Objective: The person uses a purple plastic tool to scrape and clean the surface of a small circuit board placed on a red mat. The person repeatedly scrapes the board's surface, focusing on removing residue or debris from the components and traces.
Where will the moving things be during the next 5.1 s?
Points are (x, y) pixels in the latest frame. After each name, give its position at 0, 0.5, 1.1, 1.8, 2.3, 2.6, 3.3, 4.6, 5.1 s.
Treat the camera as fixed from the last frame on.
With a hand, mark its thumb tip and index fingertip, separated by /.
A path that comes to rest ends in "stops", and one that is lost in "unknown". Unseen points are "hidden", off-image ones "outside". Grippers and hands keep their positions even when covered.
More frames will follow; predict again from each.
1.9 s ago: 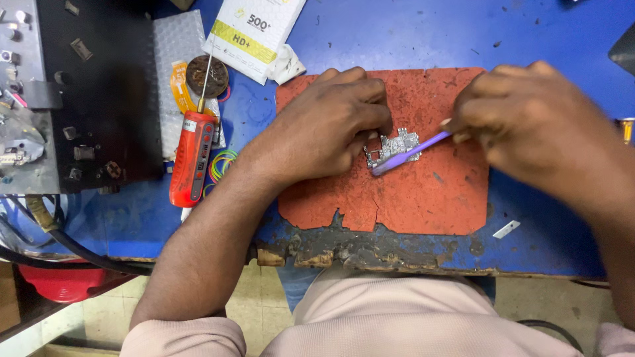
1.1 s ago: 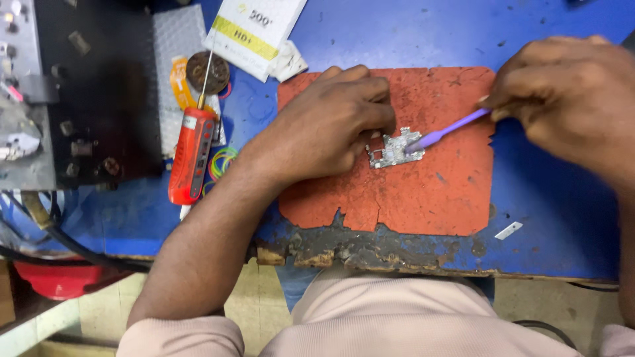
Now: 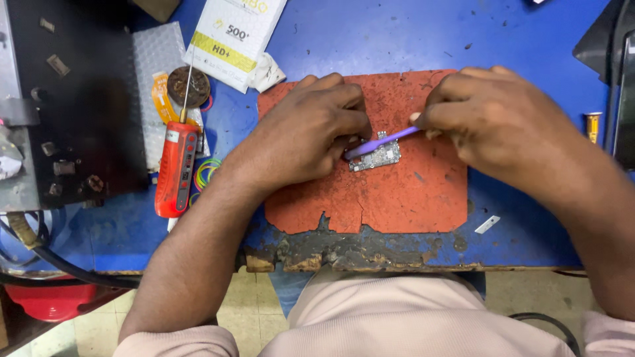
purple toothbrush: (400, 135) (432, 121) (411, 131) (407, 135) (413, 128) (429, 124) (415, 129) (424, 126) (409, 128)
right hand: (452, 131)/(430, 126) (476, 102)/(458, 103) (451, 121)/(437, 119) (454, 130)/(439, 125) (463, 122)/(440, 115) (472, 102)/(452, 104) (461, 123)/(441, 117) (467, 109)/(443, 109) (455, 129)/(434, 119)

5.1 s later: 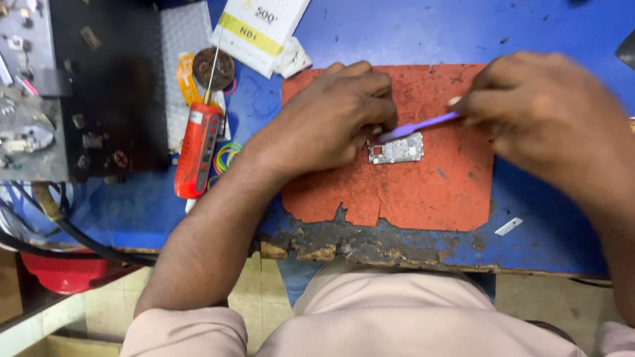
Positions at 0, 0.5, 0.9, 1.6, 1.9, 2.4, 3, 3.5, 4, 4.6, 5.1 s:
purple toothbrush: (433, 121) (414, 131) (425, 128) (434, 128) (429, 131) (445, 122) (457, 118) (438, 89) (384, 72) (370, 133) (365, 131)
left hand: (373, 132)/(383, 130) (377, 133)/(385, 126) (376, 134)/(384, 130) (374, 135)/(386, 130) (374, 136)/(385, 131) (374, 134)/(386, 131) (374, 134)/(390, 127) (397, 102)/(402, 89) (376, 83)/(374, 80) (361, 130)/(360, 119) (360, 129)/(364, 117)
right hand: (481, 124)/(460, 112) (470, 142)/(443, 128) (478, 127)/(452, 118) (488, 128)/(459, 116) (479, 132)/(459, 124) (495, 119)/(471, 108) (511, 115)/(484, 99) (460, 101)/(457, 86) (472, 78)/(476, 61) (464, 93)/(461, 81) (477, 96)/(452, 90)

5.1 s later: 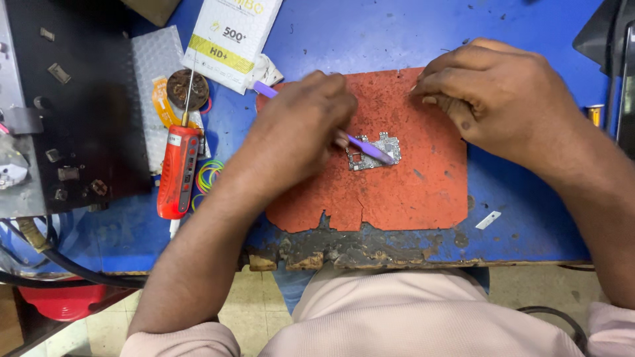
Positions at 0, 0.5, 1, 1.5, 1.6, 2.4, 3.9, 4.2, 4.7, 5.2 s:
purple toothbrush: (342, 135) (339, 125) (346, 129) (353, 129) (346, 118) (340, 119) (353, 134) (356, 131) (359, 129) (363, 126)
left hand: (338, 134)/(339, 122) (339, 122)/(334, 115) (345, 126)/(343, 118) (351, 127)/(355, 118) (346, 119)/(346, 114) (335, 115)/(330, 110) (354, 128)/(358, 126) (357, 133)/(360, 125) (366, 131)/(364, 125) (368, 129)/(368, 123)
right hand: (446, 94)/(421, 89) (441, 98)/(422, 92) (435, 105)/(420, 94) (433, 105)/(420, 93) (437, 104)/(422, 93) (433, 108)/(419, 98) (432, 115)/(416, 104) stops

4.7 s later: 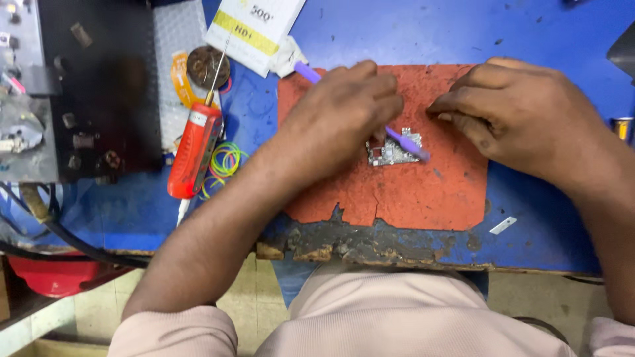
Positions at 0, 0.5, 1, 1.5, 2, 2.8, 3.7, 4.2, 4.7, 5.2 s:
purple toothbrush: (377, 124) (381, 121) (376, 121) (366, 112) (363, 113) (355, 114) (365, 122) (355, 118) (354, 117) (364, 130)
left hand: (384, 127)/(383, 120) (386, 125)/(387, 118) (381, 126)/(377, 123) (369, 108)/(370, 107) (367, 114)/(362, 107) (357, 116)/(358, 107) (370, 119)/(370, 119) (354, 121)/(363, 113) (351, 118)/(354, 117) (361, 137)/(374, 127)

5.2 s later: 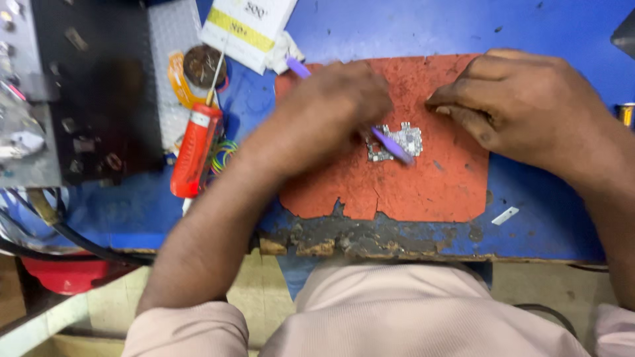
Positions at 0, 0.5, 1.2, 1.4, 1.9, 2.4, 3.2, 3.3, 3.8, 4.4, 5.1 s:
purple toothbrush: (365, 123) (361, 124) (352, 118) (354, 123) (393, 127) (420, 138) (464, 104) (474, 103) (420, 133) (422, 124) (418, 136)
left hand: (362, 131)/(376, 120) (371, 125)/(376, 124) (356, 116)/(358, 117) (356, 123)/(356, 123) (396, 127)/(382, 113) (404, 142)/(406, 128) (373, 83)/(378, 73) (384, 113)/(384, 94) (370, 174)/(391, 120) (367, 179)/(382, 127) (368, 178)/(381, 128)
right hand: (452, 113)/(437, 99) (450, 114)/(437, 99) (448, 112)/(439, 101) (447, 115)/(436, 104) (453, 108)/(441, 92) (458, 136)/(444, 142) (472, 126)/(479, 98) (484, 106)/(485, 87) (462, 121)/(448, 121) (460, 119)/(452, 112) (445, 147)/(436, 123)

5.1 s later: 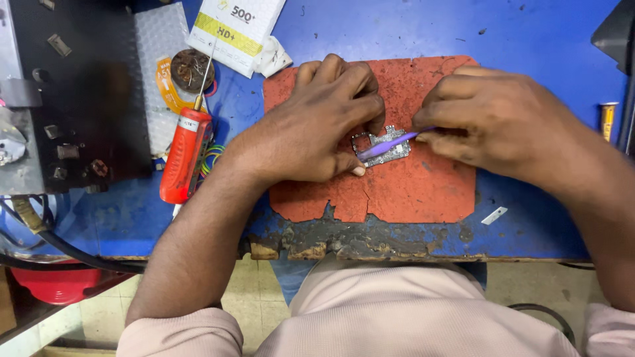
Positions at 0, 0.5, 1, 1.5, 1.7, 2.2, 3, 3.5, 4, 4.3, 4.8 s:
purple toothbrush: (409, 137) (440, 116) (406, 136) (444, 121) (409, 139) (441, 122) (411, 139) (440, 125) (411, 139) (411, 138) (451, 125)
left hand: (361, 181)/(372, 130) (360, 182)/(371, 132) (362, 183)/(369, 131) (362, 182)/(373, 133) (363, 179)/(374, 130) (359, 172)/(373, 129) (353, 170)/(372, 130) (356, 171)/(372, 131) (355, 171)/(372, 129) (353, 171)/(369, 130) (363, 173)/(371, 133)
right hand: (436, 147)/(426, 124) (454, 126)/(448, 101) (430, 151)/(426, 127) (464, 127)/(452, 104) (435, 151)/(427, 128) (459, 131)/(449, 108) (433, 153)/(424, 128) (461, 134)/(451, 111) (430, 155)/(431, 131) (432, 152)/(424, 129) (467, 131)/(459, 105)

